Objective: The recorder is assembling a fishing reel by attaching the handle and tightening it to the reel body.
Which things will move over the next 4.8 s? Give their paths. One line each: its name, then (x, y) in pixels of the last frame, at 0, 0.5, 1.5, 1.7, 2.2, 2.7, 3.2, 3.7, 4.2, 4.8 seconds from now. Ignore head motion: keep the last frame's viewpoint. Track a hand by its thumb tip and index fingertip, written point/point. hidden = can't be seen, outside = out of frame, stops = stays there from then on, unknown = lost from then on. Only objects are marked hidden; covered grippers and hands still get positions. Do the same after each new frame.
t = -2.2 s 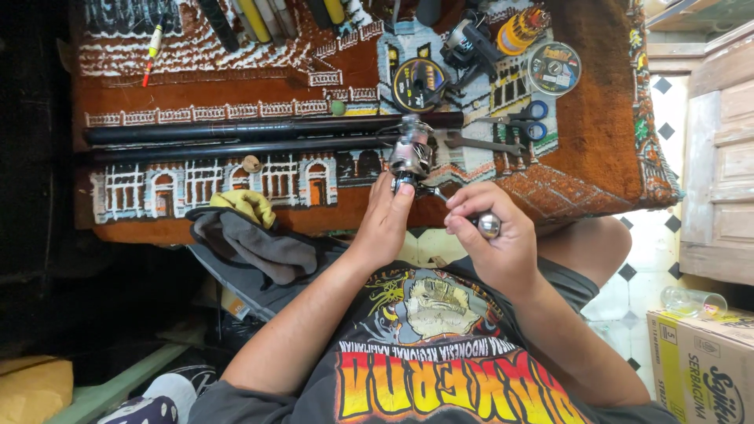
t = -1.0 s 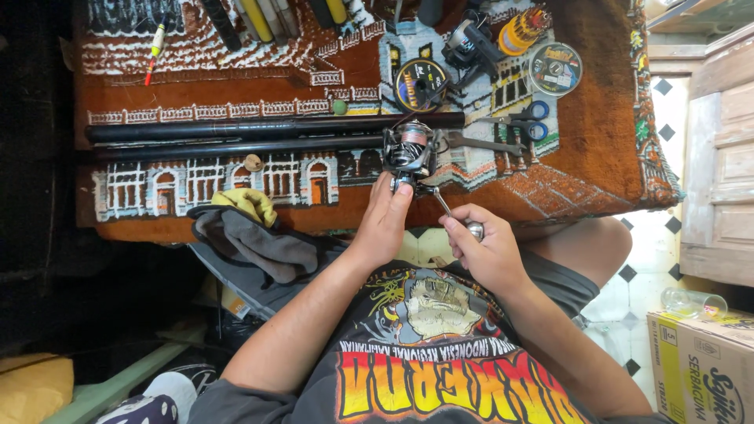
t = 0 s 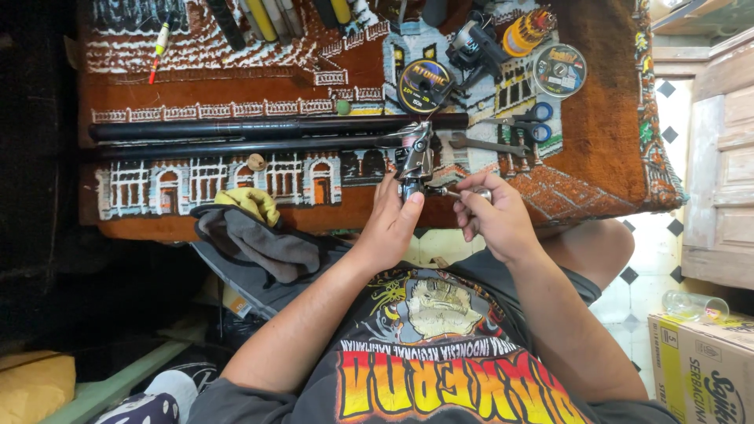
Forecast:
silver spinning fishing reel: (415, 159) (417, 154) (416, 152) (421, 155) (420, 154) (421, 153) (421, 150) (423, 146) (423, 146) (421, 151)
left hand: (417, 196)/(419, 183) (423, 200)/(418, 193) (426, 187)/(425, 193) (430, 193)/(424, 195) (428, 190)/(422, 209) (428, 186)/(427, 215) (426, 176)/(428, 180) (408, 202)/(397, 175) (413, 189)/(400, 180) (410, 189)/(396, 190)
right hand: (463, 194)/(458, 186) (463, 184)/(459, 180) (467, 175)/(461, 171) (468, 169)/(462, 163) (468, 153)/(466, 141) (469, 147)/(465, 138) (471, 145)/(468, 136) (472, 145)/(470, 139) (474, 145)/(472, 139) (461, 142)/(462, 141)

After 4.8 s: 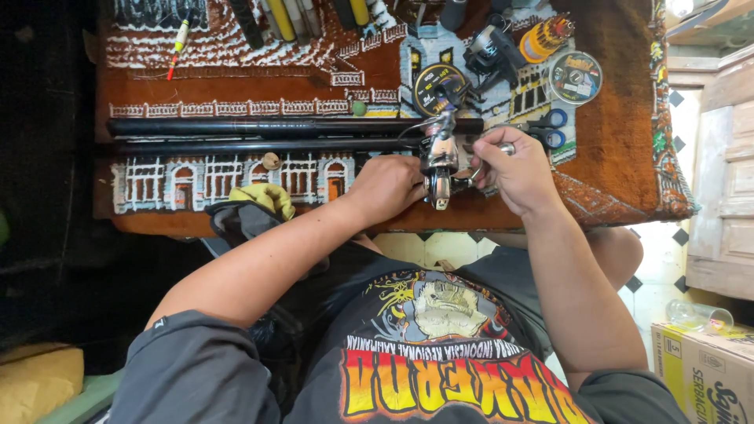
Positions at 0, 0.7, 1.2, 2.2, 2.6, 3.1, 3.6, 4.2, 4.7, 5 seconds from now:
left hand: (427, 190)/(412, 191) (425, 188)/(412, 194) (426, 187)/(412, 194) (451, 194)/(435, 199) (456, 198)/(438, 200) (458, 200)/(442, 201) (459, 191)/(439, 209) (456, 196)/(433, 206) stops
right hand: (479, 145)/(481, 144) (495, 139)/(504, 142) (497, 175)/(508, 183) (503, 187)/(513, 196) (503, 189)/(513, 196) (502, 198)/(512, 206) (489, 226)/(496, 228) (471, 209)/(477, 204) (483, 176)/(481, 162) (491, 164)/(484, 150)

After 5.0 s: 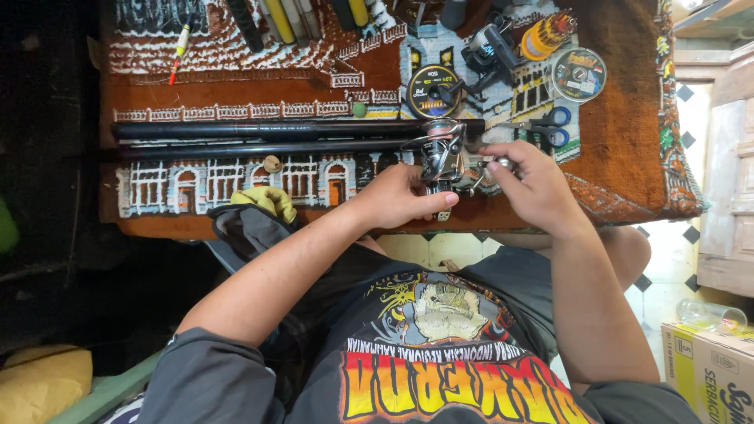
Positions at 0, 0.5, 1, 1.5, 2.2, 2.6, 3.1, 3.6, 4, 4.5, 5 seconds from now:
right hand: (491, 163)/(484, 148) (510, 149)/(502, 143) (518, 171)/(511, 170) (517, 202)/(518, 200) (482, 248)/(488, 232) (476, 216)/(478, 208) (483, 180)/(482, 172) (498, 159)/(490, 149) (504, 161)/(497, 152) (501, 192)/(503, 184) (492, 216)/(498, 210)

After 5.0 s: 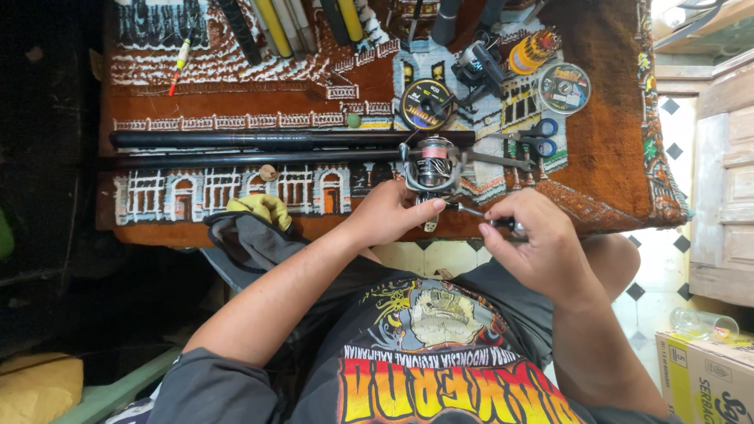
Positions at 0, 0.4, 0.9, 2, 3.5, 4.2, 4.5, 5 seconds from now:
right hand: (480, 223)/(486, 217) (473, 245)/(479, 236) (476, 245)/(480, 233) (473, 201)/(488, 185) (511, 169)/(515, 155) (521, 205)/(521, 193) (512, 231)/(511, 223) (506, 244)/(506, 231)

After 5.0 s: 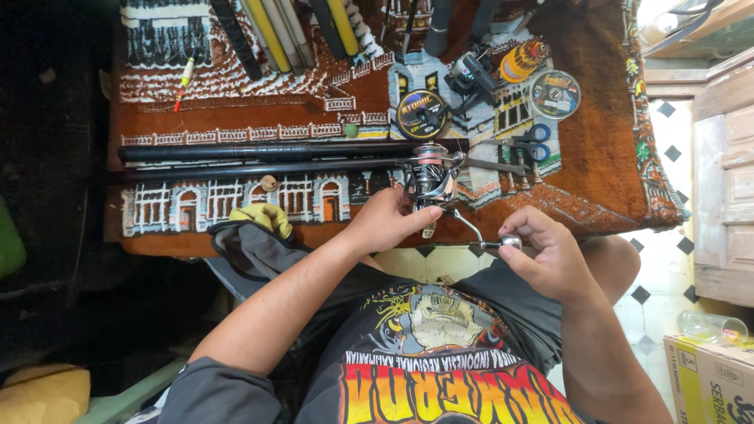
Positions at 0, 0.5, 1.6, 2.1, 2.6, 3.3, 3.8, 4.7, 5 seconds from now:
right hand: (500, 246)/(500, 233) (489, 257)/(493, 245) (479, 215)/(480, 200) (478, 207)/(479, 190) (484, 179)/(487, 167) (488, 174)/(493, 162) (501, 169)/(503, 159) (499, 240)/(501, 231) (493, 254)/(493, 243)

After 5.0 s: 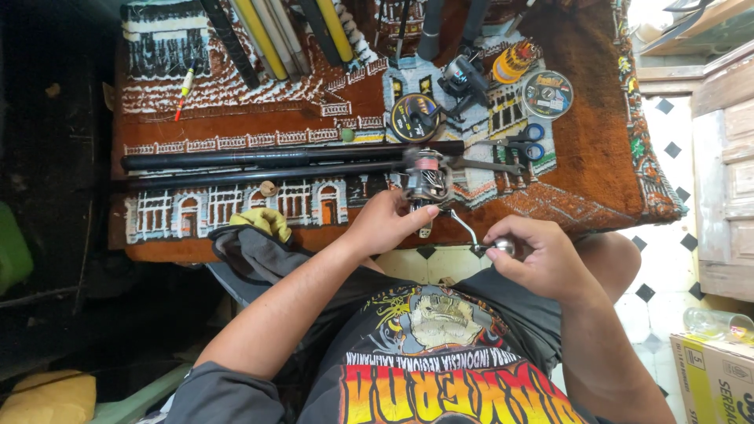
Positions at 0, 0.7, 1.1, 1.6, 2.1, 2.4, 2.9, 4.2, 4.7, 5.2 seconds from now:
silver spinning fishing reel: (426, 184) (425, 184) (423, 183) (424, 184) (419, 181) (411, 178) stops
left hand: (437, 211)/(425, 219) (434, 214)/(422, 219) (438, 213)/(424, 218) (436, 217)/(427, 215) (405, 192)/(401, 199) (389, 179)/(389, 192) (387, 182)/(388, 157) (378, 176)/(381, 185) (375, 167)/(381, 183) (373, 170)/(381, 183)
right hand: (488, 253)/(487, 242) (465, 224)/(465, 217) (468, 207)/(465, 202) (471, 185)/(470, 180) (432, 231)/(440, 226) (434, 209)/(449, 180) (429, 207)/(436, 195) (435, 153)/(431, 148) (427, 209)/(436, 210) (435, 150)/(431, 146)

